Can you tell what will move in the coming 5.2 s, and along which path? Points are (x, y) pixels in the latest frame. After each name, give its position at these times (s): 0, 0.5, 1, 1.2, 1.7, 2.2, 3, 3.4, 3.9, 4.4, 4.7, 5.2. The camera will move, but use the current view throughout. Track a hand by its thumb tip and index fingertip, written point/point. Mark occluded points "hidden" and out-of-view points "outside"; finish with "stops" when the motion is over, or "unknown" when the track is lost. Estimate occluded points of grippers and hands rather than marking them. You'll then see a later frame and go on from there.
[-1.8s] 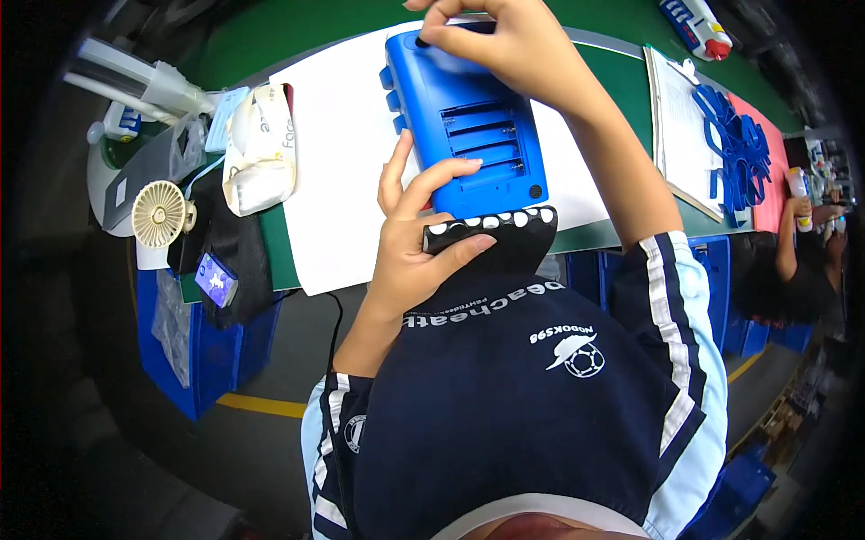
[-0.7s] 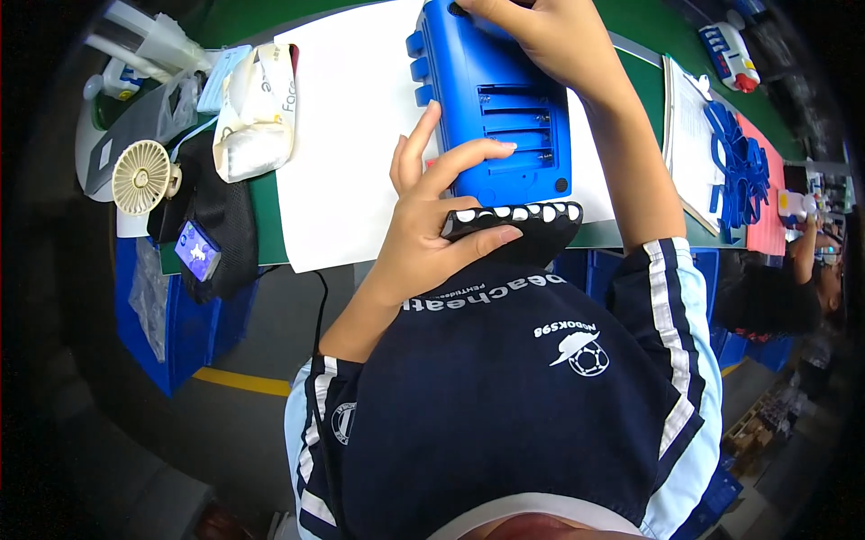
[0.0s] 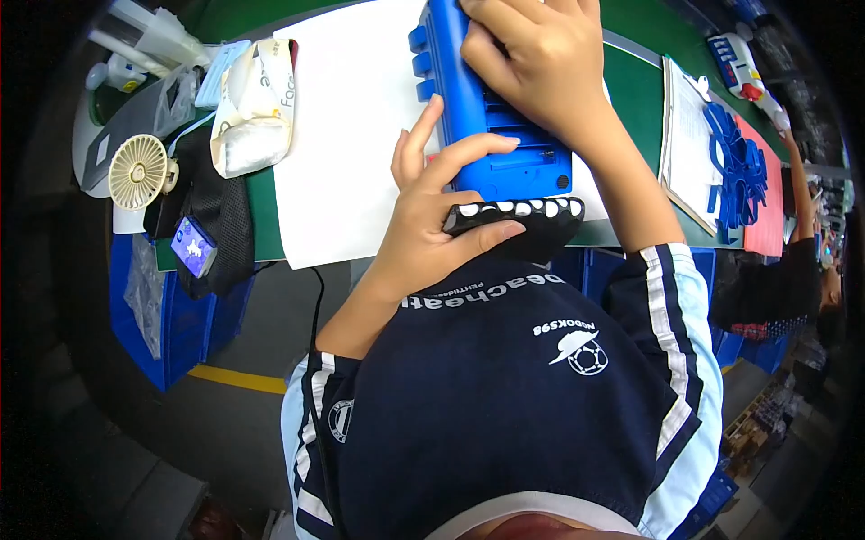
blue and white toy machine: (497, 105) (481, 88) (491, 98) (492, 99) (497, 101) (503, 101) (464, 119) (448, 32) outside outside stops
blue and white toy machine: (123, 74) (123, 74) (123, 74) (123, 74) (123, 74) (123, 74) (123, 74) (123, 74) (123, 74) hidden hidden (491, 68)
black sheet of adhesive pads: (518, 225) (494, 217) (509, 237) (504, 236) (497, 235) (500, 237) (455, 264) (408, 252) (389, 211) (380, 197) (393, 203) (426, 291)
round black foot pad: (452, 4) (448, 4) (458, 5) (459, 4) hidden hidden (393, 37) hidden hidden hidden hidden hidden
round black foot pad: hidden hidden (518, 185) (499, 188) (489, 191) (493, 193) (440, 205) hidden hidden hidden hidden hidden
left hand: (524, 238)/(498, 225) (492, 218)/(482, 144) (509, 253)/(479, 231) (512, 253)/(490, 225) (515, 254)/(489, 226) (517, 256)/(489, 230) (448, 266)/(441, 247) (394, 241)/(394, 207) (375, 198)/(381, 178) (370, 197)/(376, 177) (384, 204)/(391, 181) (410, 304)/(405, 294)
right hand: (485, 31)/(485, 2) (497, 228)/(494, 200) (520, 192)/(526, 180) (507, 192)/(514, 184) (502, 195)/(507, 185) (505, 196)/(512, 185) (524, 161)/(465, 185) (508, 45)/(474, 50) outside (186, 8)/(158, 11) unknown

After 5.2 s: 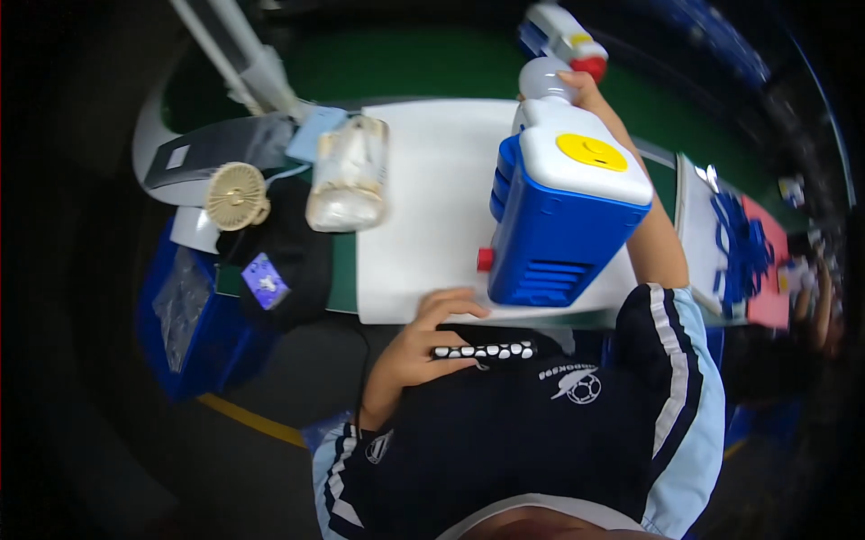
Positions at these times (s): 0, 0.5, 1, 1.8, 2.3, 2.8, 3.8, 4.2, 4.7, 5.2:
blue and white toy machine: (565, 202) (552, 234) (551, 220) (540, 224) (535, 223) (533, 223) (543, 223) (540, 223) (537, 227) (543, 230)
black sheet of adhesive pads: (487, 356) (551, 326) (546, 301) (544, 322) (541, 327) (542, 325) (544, 321) (541, 321) (543, 328) (543, 329)
round black foot pad: hidden hidden hidden hidden hidden hidden hidden (559, 312) (575, 158) (559, 154)
left hand: (472, 365)/(470, 357) (548, 332)/(542, 302) (545, 302)/(542, 260) (540, 328)/(537, 260) (544, 335)/(528, 306) unknown
right hand: (553, 68)/(534, 86) (536, 144)/(506, 151) (587, 289)/(598, 242) (602, 286)/(604, 282) (597, 288)/(596, 287) (595, 288)/(596, 287) (556, 330)/(565, 309) (560, 325)/(569, 310) (583, 164)/(581, 158) (566, 153)/(566, 151)

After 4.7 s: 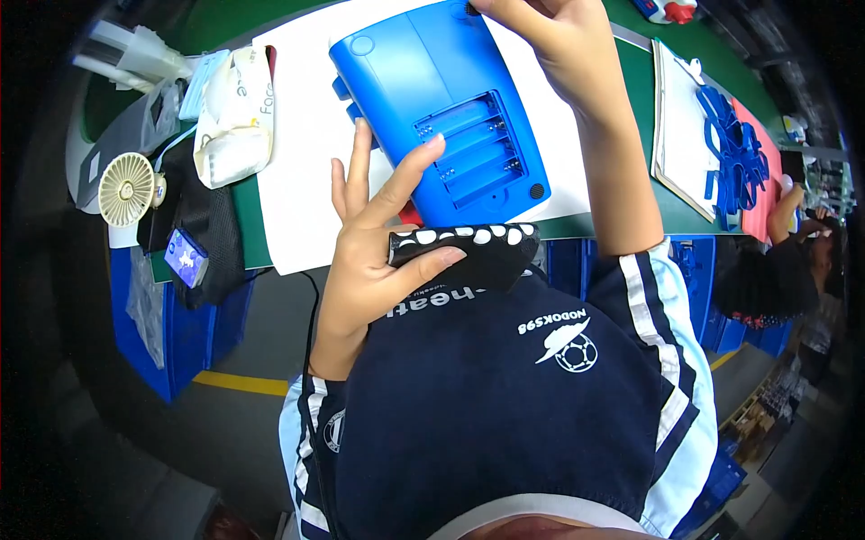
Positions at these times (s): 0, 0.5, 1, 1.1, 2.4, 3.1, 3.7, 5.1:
round black foot pad: (473, 7) (455, 11) (452, 10) (449, 11) hidden hidden hidden (461, 9)
round black foot pad: hidden hidden hidden hidden (353, 55) (356, 47) (355, 47) (369, 38)
right hand: (486, 11)/(485, 6) (464, 5)/(468, 6) (463, 7)/outside (467, 18)/outside (369, 36)/(386, 15) (377, 29)/(392, 12) (376, 31)/(393, 10) (479, 231)/(490, 217)

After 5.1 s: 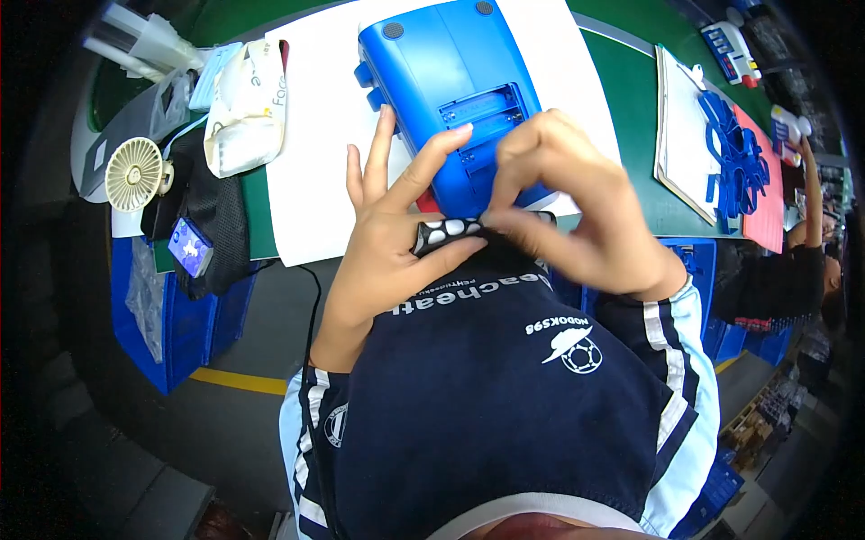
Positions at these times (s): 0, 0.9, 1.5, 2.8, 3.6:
blue and white toy machine: (456, 105) (464, 108) (459, 108) outside hidden
black sheet of adhesive pads: (480, 239) (482, 246) (483, 248) (393, 204) (342, 123)
left hand: (483, 247)/(458, 231) (490, 263)/(459, 235) (491, 260)/(456, 237) (381, 186)/(391, 160) (316, 70)/(365, 76)
right hand: (497, 219)/(509, 204) (506, 216)/(515, 209) (505, 213)/(520, 189) (538, 6)/(537, 2) unknown

